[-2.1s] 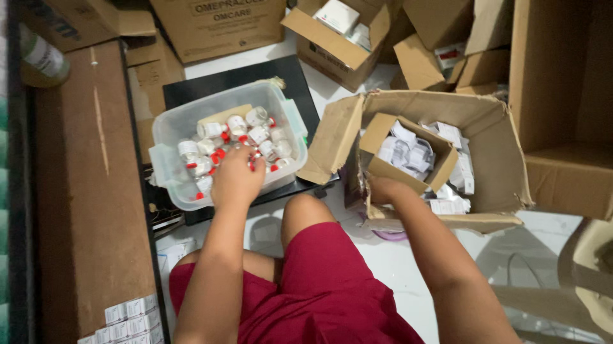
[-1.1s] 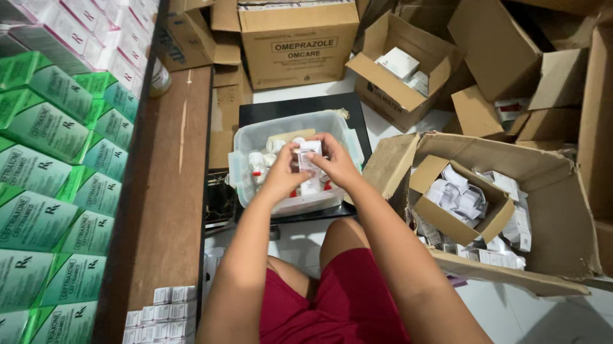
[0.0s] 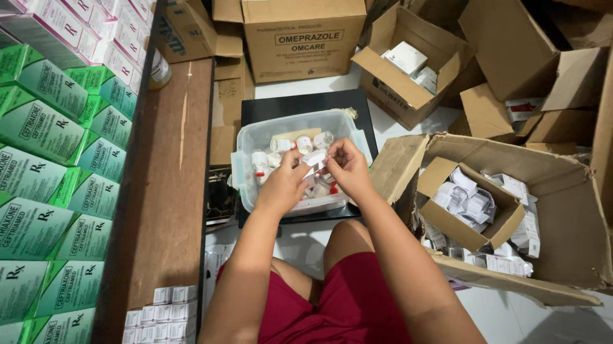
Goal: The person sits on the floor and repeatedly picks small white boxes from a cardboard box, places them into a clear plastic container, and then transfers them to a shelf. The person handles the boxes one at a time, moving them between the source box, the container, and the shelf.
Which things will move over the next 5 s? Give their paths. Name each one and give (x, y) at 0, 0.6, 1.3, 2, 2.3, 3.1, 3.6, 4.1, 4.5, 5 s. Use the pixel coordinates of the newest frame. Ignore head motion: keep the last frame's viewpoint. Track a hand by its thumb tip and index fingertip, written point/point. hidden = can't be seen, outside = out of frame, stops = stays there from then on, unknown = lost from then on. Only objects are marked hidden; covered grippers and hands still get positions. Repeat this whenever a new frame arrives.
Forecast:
small white medicine carton: (315, 162) (293, 156) (319, 133) (304, 169) (304, 169) (306, 178) stops
folded white paper leaflet: hidden hidden hidden hidden (454, 191) (442, 146) (331, 141) (327, 152) stops
left hand: (308, 184)/(312, 165) (299, 165)/(268, 147) (277, 173)/(280, 160) (276, 167)/(276, 164) (280, 183)/(280, 165) (302, 184)/(292, 158) (278, 169)/(279, 162) (282, 171)/(286, 167) (281, 171)/(285, 167) (303, 163)/(294, 145)
right hand: (327, 159)/(329, 153) (323, 153)/(319, 141) (324, 152)/(337, 130) (321, 170)/(322, 161) (445, 184)/(450, 182) (454, 148)/(468, 138) (335, 153)/(329, 135) (333, 153)/(330, 140) (323, 158)/(333, 160) (325, 153)/(329, 146)

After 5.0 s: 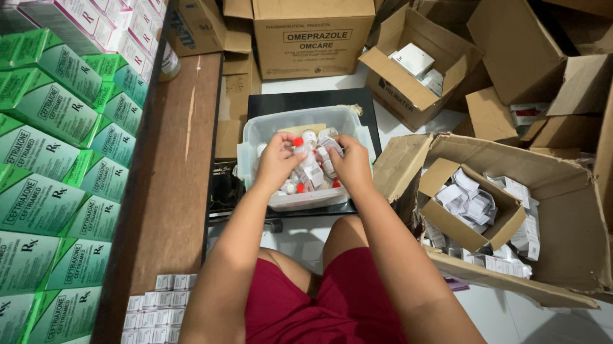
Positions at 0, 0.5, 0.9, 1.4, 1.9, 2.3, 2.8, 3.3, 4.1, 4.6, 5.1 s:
small white medicine carton: (311, 170) (311, 170) (311, 170) (310, 165) (308, 160) (307, 156) (300, 148) (291, 146) (286, 135) (288, 133) (274, 134)
folded white paper leaflet: (330, 147) (321, 149) (321, 145) (328, 134) (328, 136) (336, 135) (338, 137) (327, 147) (314, 172) (315, 177) hidden
red-capped glass vial: (300, 146) (313, 142) (320, 139) (328, 127) (334, 128) (341, 130) (342, 132) (332, 141) (307, 169) (307, 173) (311, 173)
left hand: (306, 156)/(297, 138) (314, 151)/(309, 131) (315, 155)/(288, 129) (333, 154)/(316, 134) (333, 145)/(322, 135) (320, 161)/(303, 128) (308, 147)/(279, 124) (297, 140)/(272, 120) (290, 137)/(282, 126) (296, 142)/(282, 119) (279, 130)/(270, 123)
right hand: (327, 147)/(331, 139) (326, 146)/(319, 137) (321, 154)/(323, 134) (334, 141)/(338, 121) (330, 142)/(338, 127) (330, 142)/(344, 128) (330, 142)/(338, 124) (321, 153)/(326, 132) (311, 183)/(298, 155) (310, 187)/(297, 152) (310, 187)/(302, 160)

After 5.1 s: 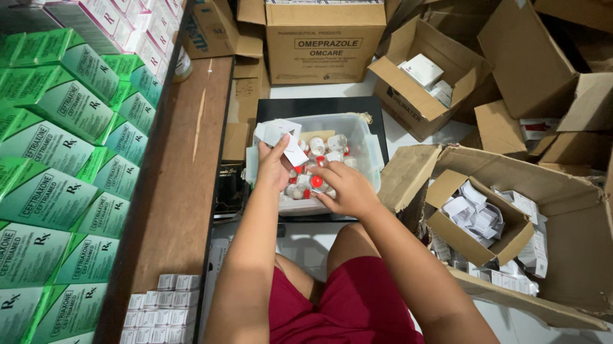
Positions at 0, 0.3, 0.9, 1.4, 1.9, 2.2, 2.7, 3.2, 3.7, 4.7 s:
small white medicine carton: (284, 141) (291, 141) (302, 140) (300, 139) (302, 142) (298, 139) (323, 160) stops
folded white paper leaflet: hidden hidden hidden hidden hidden hidden (341, 150) (325, 167) (330, 156) hidden
red-capped glass vial: (318, 182) (312, 182) (320, 177) (322, 175) (317, 172) (319, 172) (352, 148) (332, 166) (337, 154) hidden
left hand: (287, 137)/(279, 129) (297, 143)/(283, 128) (307, 159)/(298, 130) (308, 160)/(301, 132) (301, 153)/(307, 134) (305, 152)/(296, 130) (315, 174)/(326, 150) (312, 172)/(313, 153) (313, 169)/(328, 141) (322, 173)/(323, 145)
right hand: (316, 195)/(310, 168) (313, 197)/(307, 172) (314, 188)/(319, 160) (313, 188)/(317, 153) (313, 188)/(316, 146) (312, 185)/(314, 151) (337, 158)/(360, 129) (321, 180)/(322, 156) (326, 168)/(331, 141) (327, 162)/(323, 152)

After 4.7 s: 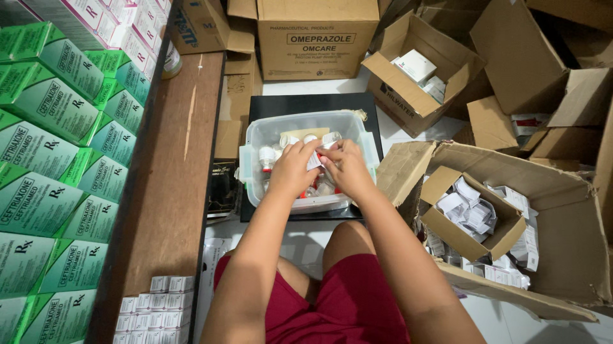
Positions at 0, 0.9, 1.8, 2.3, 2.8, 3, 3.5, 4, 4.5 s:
small white medicine carton: (314, 160) (319, 156) (317, 157) (218, 231) hidden hidden hidden hidden hidden
left hand: (318, 172)/(319, 143) (322, 166)/(316, 141) (319, 167)/(316, 139) (227, 237)/(201, 225) (127, 273)/(108, 271) (149, 264)/(123, 267) (179, 241)/(156, 236) (333, 174)/(330, 166) (326, 179)/(320, 174)
right hand: (323, 160)/(319, 150) (324, 161)/(326, 147) (317, 168)/(319, 150) (326, 161)/(327, 155) (315, 158)/(319, 155) (318, 157)/(323, 156) (329, 159)/(330, 156) (432, 181)/(434, 175) (452, 217)/(464, 196)

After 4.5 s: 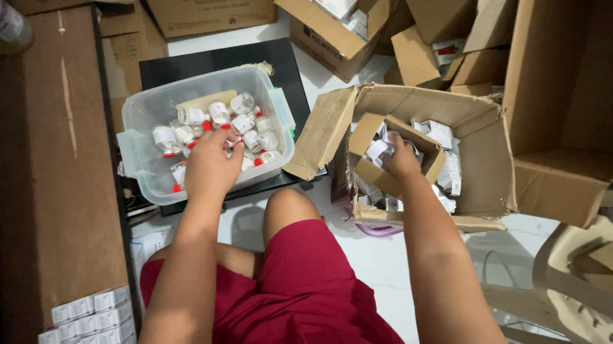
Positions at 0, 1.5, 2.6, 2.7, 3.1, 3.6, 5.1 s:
folded white paper leaflet: (391, 141) (196, 139) (199, 139) (197, 138) (205, 138) (210, 138) (214, 141)
small white medicine carton: hidden (443, 166) (196, 109) (200, 115) (186, 110) (194, 108) (199, 113)
left hand: (241, 146)/(233, 141) (202, 144)/(206, 137) (188, 104)/(194, 105) (183, 106)/(197, 110) (202, 111)/(200, 102) (206, 110)/(209, 105) (211, 111)/(211, 106)
right hand: (384, 158)/(392, 136) (429, 182)/(455, 164) (222, 123)/(223, 105) (216, 136)/(224, 99) (219, 127)/(222, 112) (227, 127)/(235, 111) (234, 123)/(240, 112)

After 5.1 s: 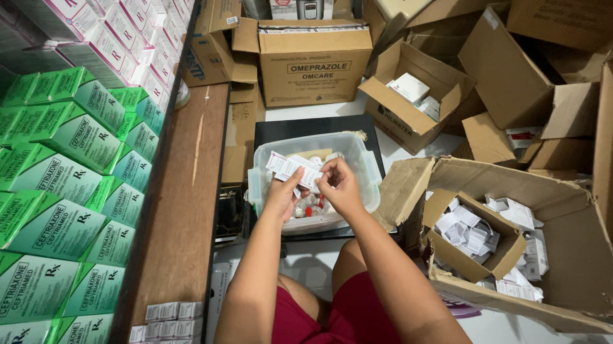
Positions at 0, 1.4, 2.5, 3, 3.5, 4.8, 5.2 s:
folded white paper leaflet: (297, 193) hidden (289, 174) (294, 175) (302, 169) (297, 175) (299, 174)
small white medicine carton: (297, 170) (300, 177) (305, 205) (305, 205) hidden hidden hidden
red-capped glass vial: hidden hidden (325, 160) (306, 168) (310, 169) (315, 163) (319, 158)
left hand: (301, 169)/(300, 165) (306, 188)/(296, 171) (287, 182)/(272, 172) (307, 185)/(293, 166) (300, 184)/(292, 158) (296, 186)/(289, 161) (297, 187)/(301, 164)
right hand: (317, 181)/(324, 173) (321, 191)/(319, 173) (315, 161)/(317, 157) (302, 170)/(302, 163) (298, 178)/(297, 160) (318, 162)/(313, 151) (323, 158)/(319, 148)

